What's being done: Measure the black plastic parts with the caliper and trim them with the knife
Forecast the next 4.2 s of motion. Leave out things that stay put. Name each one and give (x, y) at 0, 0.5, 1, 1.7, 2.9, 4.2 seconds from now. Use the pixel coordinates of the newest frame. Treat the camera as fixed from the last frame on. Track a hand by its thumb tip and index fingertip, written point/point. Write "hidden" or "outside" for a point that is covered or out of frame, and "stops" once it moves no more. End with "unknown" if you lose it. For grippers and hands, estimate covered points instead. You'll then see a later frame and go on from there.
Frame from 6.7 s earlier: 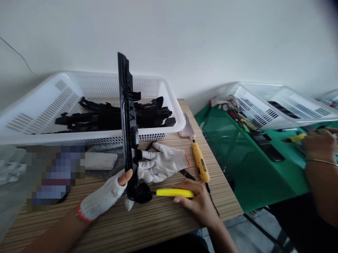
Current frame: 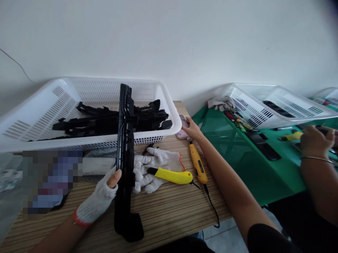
long black plastic part: (125, 160) (125, 163) (125, 166) (125, 178) (124, 186) (124, 183)
yellow utility knife: (171, 176) (171, 176) (171, 176) (184, 174) (161, 190) (157, 192)
right hand: (175, 126)/(183, 117) (186, 131)/(185, 118) (188, 141)/(191, 148) (190, 187)/(183, 174) (164, 188)/(158, 194) (161, 184)/(159, 190)

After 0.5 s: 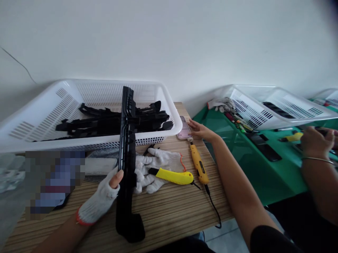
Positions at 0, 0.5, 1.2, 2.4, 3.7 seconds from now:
long black plastic part: (127, 163) (127, 166) (127, 178) (126, 186) (126, 183)
yellow utility knife: (172, 176) (172, 176) (185, 174) (162, 190) (158, 192)
right hand: (187, 132)/(186, 119) (189, 142)/(192, 148) (191, 187)/(184, 174) (166, 188)/(160, 194) (162, 184)/(160, 190)

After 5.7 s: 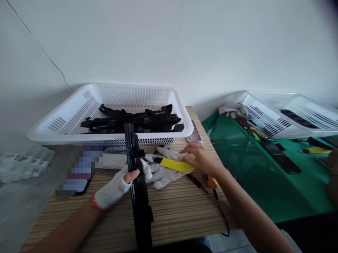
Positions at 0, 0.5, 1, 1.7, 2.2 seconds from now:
long black plastic part: (138, 188) (138, 185) (138, 185) (135, 181) (139, 181)
yellow utility knife: (174, 165) (175, 163) (175, 163) (176, 162) (173, 182)
left hand: (143, 169)/(142, 174) (142, 169)/(144, 174) (142, 169)/(144, 172) (143, 160)/(139, 172) (142, 158)/(137, 167)
right hand: (180, 154)/(180, 154) (192, 126)/(195, 126) (204, 118)/(202, 121) (180, 168)/(179, 162) (178, 192)/(170, 188)

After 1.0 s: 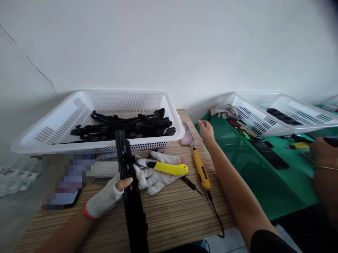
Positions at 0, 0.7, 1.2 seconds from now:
yellow utility knife: (168, 168) (170, 167) (164, 188)
left hand: (134, 176)/(137, 179) (135, 167)/(132, 180) (135, 165)/(129, 175)
right hand: (196, 120)/(195, 123) (174, 173)/(173, 166) (170, 198)/(162, 195)

